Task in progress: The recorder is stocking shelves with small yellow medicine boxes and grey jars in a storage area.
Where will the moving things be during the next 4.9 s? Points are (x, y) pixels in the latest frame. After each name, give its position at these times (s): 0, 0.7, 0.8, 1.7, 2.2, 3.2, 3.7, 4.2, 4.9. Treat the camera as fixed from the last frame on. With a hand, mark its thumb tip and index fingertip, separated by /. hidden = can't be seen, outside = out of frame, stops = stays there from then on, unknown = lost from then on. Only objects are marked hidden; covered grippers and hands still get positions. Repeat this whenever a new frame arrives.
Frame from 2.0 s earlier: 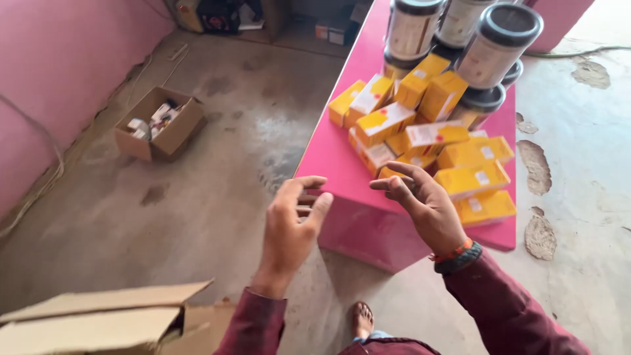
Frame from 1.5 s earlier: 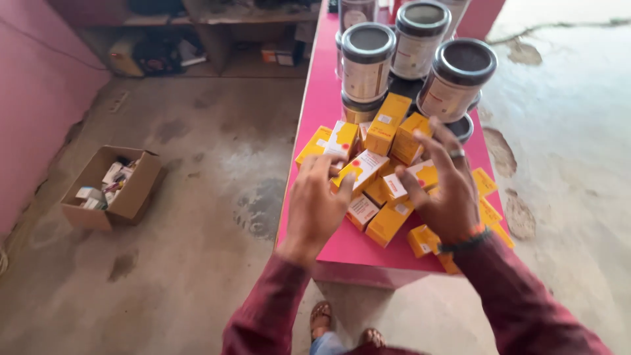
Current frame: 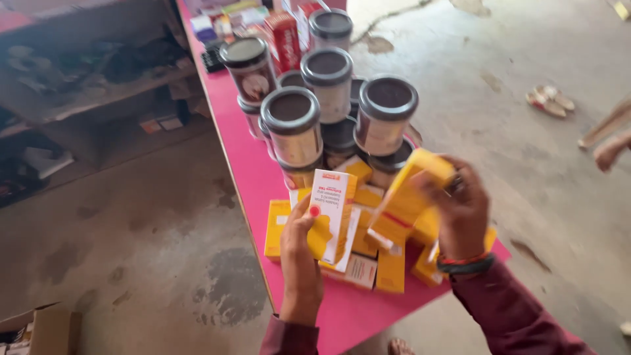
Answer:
yellow and white medicine box: (330, 215) (507, 321) (534, 342) outside outside outside outside hidden hidden
yellow and white medicine box: (409, 200) (550, 345) outside outside outside hidden hidden hidden hidden
left hand: (308, 217)/(314, 193) (518, 319)/(498, 277) outside/(527, 299) outside outside outside unknown
right hand: (424, 179)/(434, 162) (571, 301)/(546, 294) (607, 330)/(573, 321) outside outside unknown

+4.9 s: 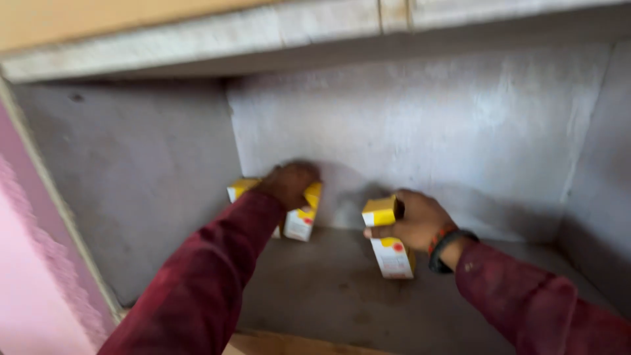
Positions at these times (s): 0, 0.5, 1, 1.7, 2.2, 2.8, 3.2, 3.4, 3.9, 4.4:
yellow and white medicine box: (304, 212) (307, 212) (303, 227) (303, 227) (303, 227) (303, 227) (303, 227) (303, 227) hidden hidden
yellow and white medicine box: (388, 239) (409, 241) (393, 242) (341, 218) (331, 218) (329, 212) (330, 209) (330, 209) hidden hidden
left hand: (309, 209)/(320, 182) (297, 205)/(307, 186) (378, 221)/(379, 176) (331, 217)/(344, 184) (316, 199)/(332, 183) (312, 206)/(323, 182) (321, 217)/(325, 183) (335, 248)/(326, 208) (551, 333)/(518, 275) unknown
right hand: (368, 235)/(386, 212) (384, 239)/(403, 212) (382, 231)/(391, 210) (382, 227)/(399, 217) (383, 229)/(399, 222) (381, 229)/(398, 220) (389, 241)/(404, 231) (404, 249)/(424, 230) unknown

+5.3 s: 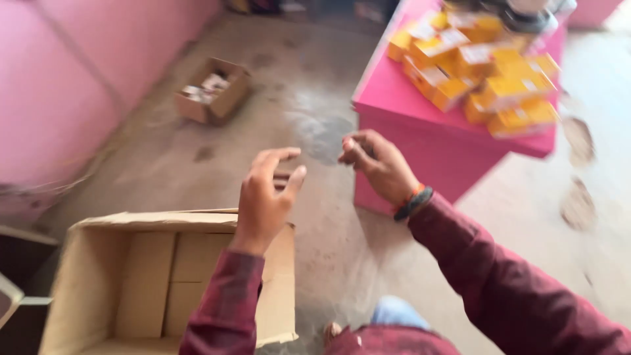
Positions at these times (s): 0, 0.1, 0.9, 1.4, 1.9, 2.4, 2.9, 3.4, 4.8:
yellow and white medicine box: (517, 91) (517, 91) (517, 91) (522, 81) (527, 65) (516, 78) (557, 146) outside outside
yellow and white medicine box: (523, 67) (523, 67) (523, 67) (522, 69) (555, 61) (545, 71) (610, 174) outside outside
left hand: (300, 171)/(294, 154) (330, 149)/(327, 134) (511, 94)/(487, 52) (521, 100)/(505, 51) (531, 73)/(525, 25) (523, 64)/(518, 67) (557, 128)/(587, 130) outside outside
right hand: (349, 144)/(344, 143) (375, 132)/(370, 133) (545, 69)/(575, 65) (549, 65)/(553, 69) (588, 57)/(581, 64) (560, 87)/(538, 89) (620, 201)/(603, 189) outside outside

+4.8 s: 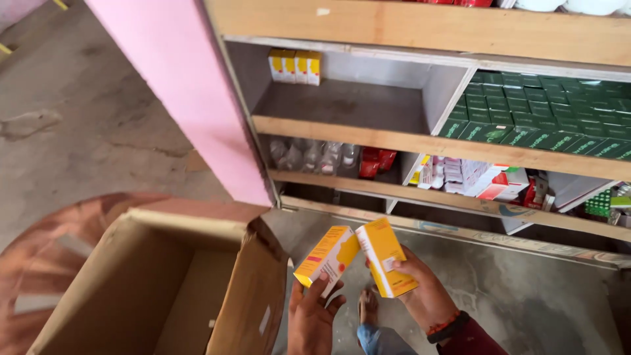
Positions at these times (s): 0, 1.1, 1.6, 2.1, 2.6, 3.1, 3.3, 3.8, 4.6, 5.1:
yellow and white medicine box: (326, 259) (347, 112) (339, 82) (335, 77) stops
yellow and white medicine box: (386, 257) (386, 105) (365, 95) (368, 92) (369, 90) (364, 89) (346, 82) stops
left hand: (323, 279)/(318, 268) (356, 123)/(345, 107) (342, 83)/(334, 66) (330, 68)/(340, 54) (328, 66)/(341, 58) (365, 89)/(374, 64) (345, 75)/(358, 55) (343, 69)/(353, 56) (333, 88)/(327, 68) (336, 117)/(331, 100)
right hand: (397, 262)/(377, 244) (388, 109)/(395, 90) (364, 91)/(369, 70) (367, 89)/(370, 72) (369, 90)/(372, 70) (376, 88)/(378, 64) (378, 86)/(378, 64) (373, 89)/(376, 68) (362, 101)/(361, 95) (378, 121)/(383, 113)

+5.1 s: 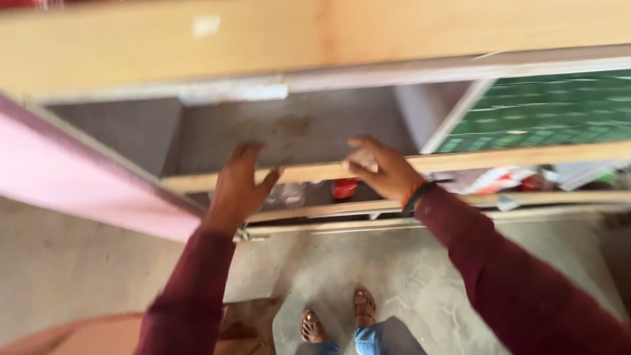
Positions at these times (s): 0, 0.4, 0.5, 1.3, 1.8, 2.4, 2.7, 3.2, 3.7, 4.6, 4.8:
left hand: (279, 170)/(264, 144) (388, 275)/(382, 248) (424, 296)/(419, 266) unknown
right hand: (348, 166)/(351, 144) (612, 285)/(587, 262) outside unknown

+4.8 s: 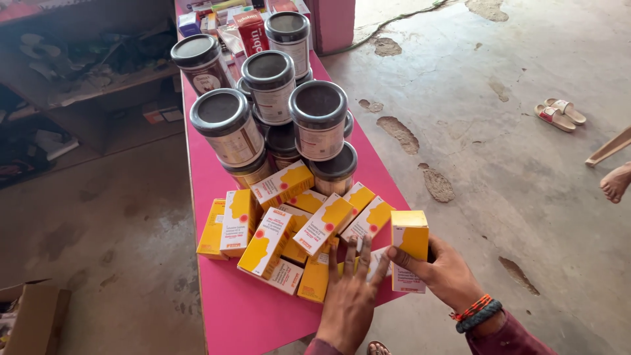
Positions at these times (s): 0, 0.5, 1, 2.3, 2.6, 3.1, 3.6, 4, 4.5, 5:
yellow and white medicine box: (369, 264) (372, 278) (354, 325) outside outside outside hidden hidden hidden hidden
yellow and white medicine box: (409, 250) (451, 239) (396, 326) outside outside outside hidden hidden hidden hidden
left hand: (365, 283)/(386, 249) (372, 305)/(352, 247) (358, 314)/(349, 278) outside outside outside unknown
right hand: (393, 251)/(397, 245) (436, 237)/(437, 237) (391, 326)/(394, 306) outside outside unknown

